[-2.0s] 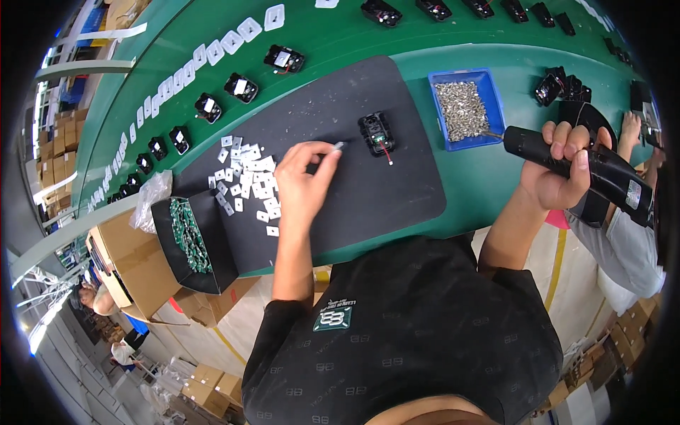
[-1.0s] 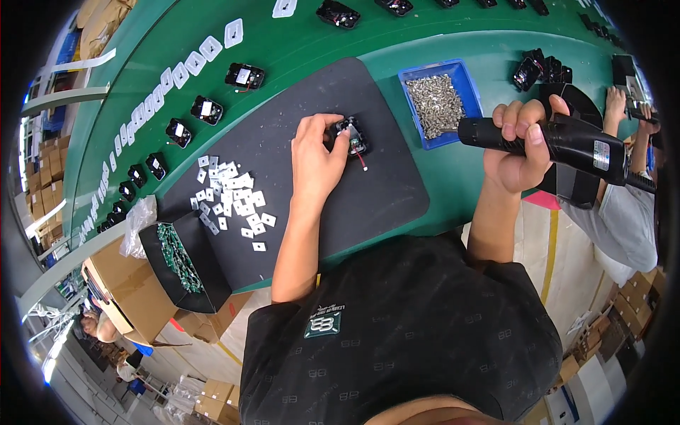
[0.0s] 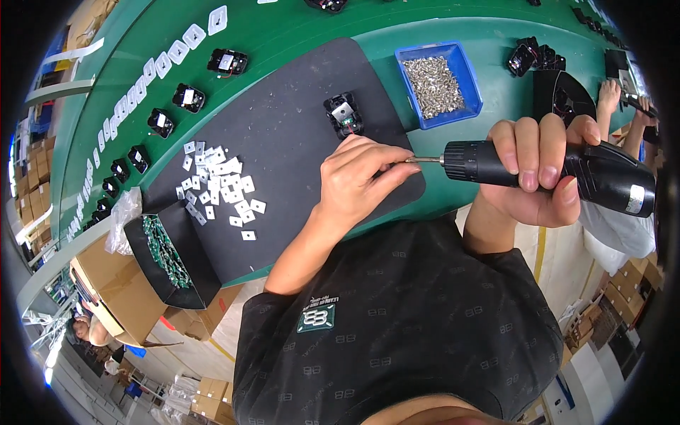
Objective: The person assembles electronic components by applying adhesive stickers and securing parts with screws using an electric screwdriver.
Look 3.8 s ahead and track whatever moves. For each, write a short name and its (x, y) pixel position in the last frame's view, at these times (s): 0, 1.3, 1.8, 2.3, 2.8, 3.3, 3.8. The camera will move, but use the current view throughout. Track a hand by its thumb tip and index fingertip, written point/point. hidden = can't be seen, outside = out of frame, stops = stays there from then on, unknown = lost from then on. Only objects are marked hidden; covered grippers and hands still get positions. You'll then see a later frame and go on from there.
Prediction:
black electric screwdriver: (547, 170) (468, 92) (446, 78) (447, 73) (541, 70) (528, 72) (551, 90)
black plastic housing with wires: (343, 116) (349, 114) (349, 114) (353, 111) (280, 43) (267, 46) (251, 51)
black plastic housing with wires: (326, 3) (326, 3) (326, 3) (326, 3) (326, 3) (326, 3) (324, 49)
small white square plate: (341, 113) (345, 111) (344, 109) (346, 108) (278, 37) hidden hidden
left hand: (414, 170)/(405, 157) (359, 140)/(342, 89) (363, 138)/(345, 88) (366, 133)/(351, 86) (292, 58)/(259, 27) (317, 32)/outside (325, 75)/(301, 25)
right hand: (571, 199)/(598, 122) (416, 88)/(444, 44) (393, 78)/(420, 39) (378, 84)/(403, 56) (503, 49)/(528, 29) (490, 48)/(515, 35) (520, 66)/(540, 47)

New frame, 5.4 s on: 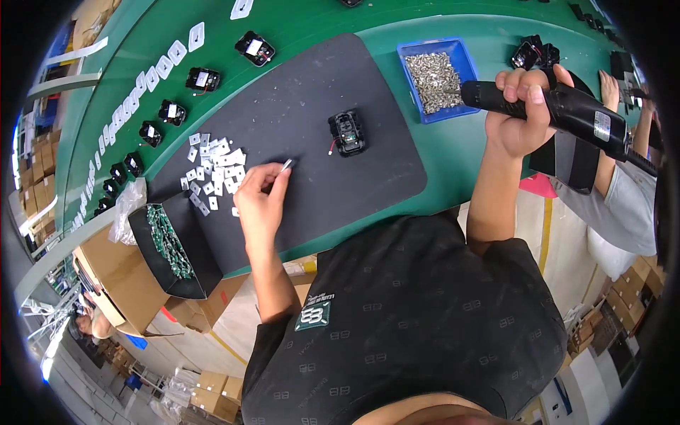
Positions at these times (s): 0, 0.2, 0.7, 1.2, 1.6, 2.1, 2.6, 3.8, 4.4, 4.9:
black electric screwdriver: (547, 106) (549, 111) (549, 118) (548, 141) (540, 150) (545, 153) (532, 142) (452, 96) stops
small white square plate: (287, 165) (320, 137) (347, 123) (351, 126) hidden hidden hidden (364, 120) stops
left hand: (284, 173)/(279, 170) (315, 146)/(310, 139) (341, 132)/(338, 129) (351, 135)/(344, 99) (394, 159)/(400, 140) (393, 158)/(399, 143) (389, 161)/(391, 142) (369, 152)/(360, 101) stops
right hand: (535, 94)/(557, 63) (537, 99)/(559, 68) (536, 108)/(561, 74) (548, 141)/(575, 90) (552, 164)/(572, 92) (561, 176)/(578, 117) (536, 158)/(557, 82) (398, 101)/(422, 69) (405, 99)/(425, 43) (404, 103)/(424, 48)

